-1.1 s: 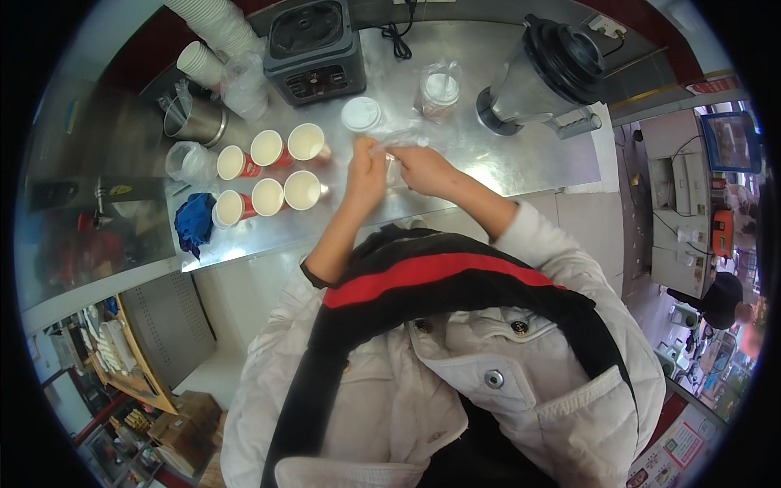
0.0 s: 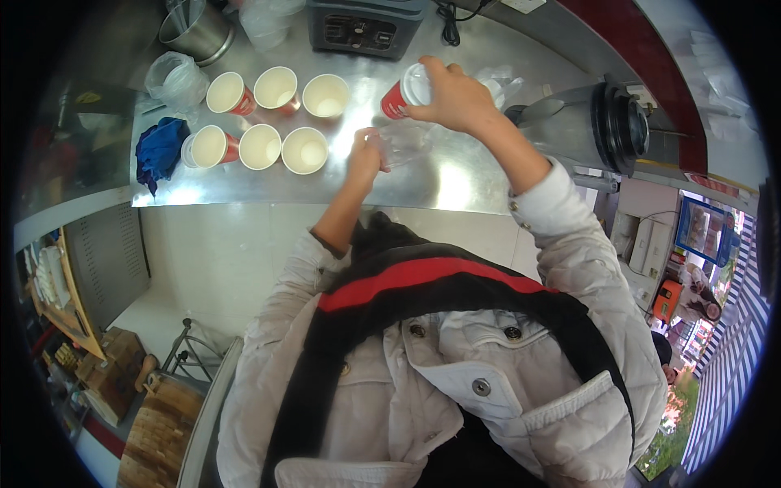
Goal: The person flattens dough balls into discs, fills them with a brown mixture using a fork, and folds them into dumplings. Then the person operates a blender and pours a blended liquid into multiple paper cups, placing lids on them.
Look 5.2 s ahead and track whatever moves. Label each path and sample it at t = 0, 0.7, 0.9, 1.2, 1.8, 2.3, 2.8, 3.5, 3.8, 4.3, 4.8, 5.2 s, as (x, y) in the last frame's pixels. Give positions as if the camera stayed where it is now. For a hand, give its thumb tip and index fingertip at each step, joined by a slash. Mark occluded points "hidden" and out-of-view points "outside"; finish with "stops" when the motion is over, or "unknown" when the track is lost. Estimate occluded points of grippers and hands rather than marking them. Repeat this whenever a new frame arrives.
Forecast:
red paper cup with white lid: (408, 93) (405, 138) (412, 138) (412, 139) (419, 138) (417, 141) (415, 144) (434, 114) (431, 98) (436, 98) (436, 98) hidden
clear plastic cup bag: (402, 144) (398, 149) (408, 139) (408, 146) (418, 141) (424, 142) (418, 144) (438, 111) (434, 94) (439, 94) (439, 94) hidden
clear plastic food bag: hidden hidden hidden hidden hidden hidden hidden hidden hidden outside (622, 21) (667, 273)
left hand: (375, 137)/(377, 132) (385, 144)/(389, 140) (386, 155)/(379, 146) (382, 163)/(382, 166) (383, 137)/(398, 130) (405, 126)/(415, 122) (413, 115)/(424, 122) (451, 108)/(440, 115) (446, 100)/(430, 102) outside (566, 1)/outside (641, 184)/(620, 195)
right hand: (407, 116)/(427, 68) (411, 160)/(420, 116) (439, 111)/(450, 99) (440, 107)/(439, 118) (398, 160)/(395, 158) (439, 121)/(434, 130) (424, 119)/(421, 130) outside unknown

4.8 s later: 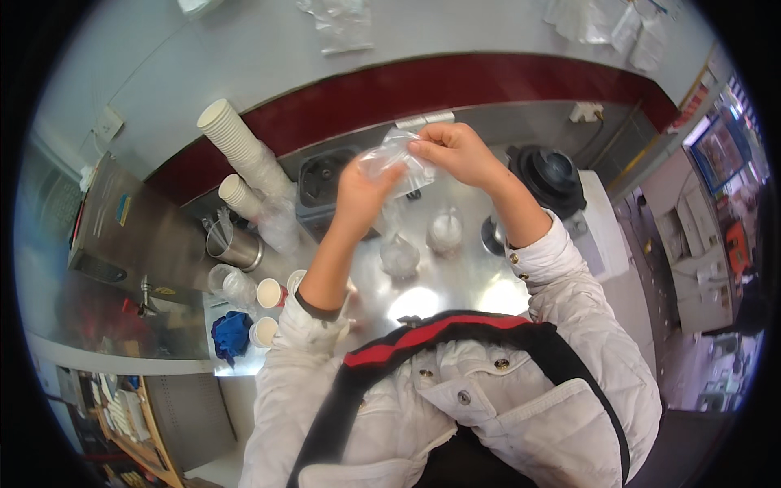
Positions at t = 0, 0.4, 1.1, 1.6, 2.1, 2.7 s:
clear plastic food bag: (398, 162) (586, 280) (636, 474) outside outside outside
left hand: (396, 159)/(401, 154) (549, 224)/(546, 244) (615, 445)/(616, 440) (614, 487)/outside outside outside
right hand: (415, 151)/(411, 146) (567, 265)/(560, 261) (611, 459)/(609, 461) outside outside outside

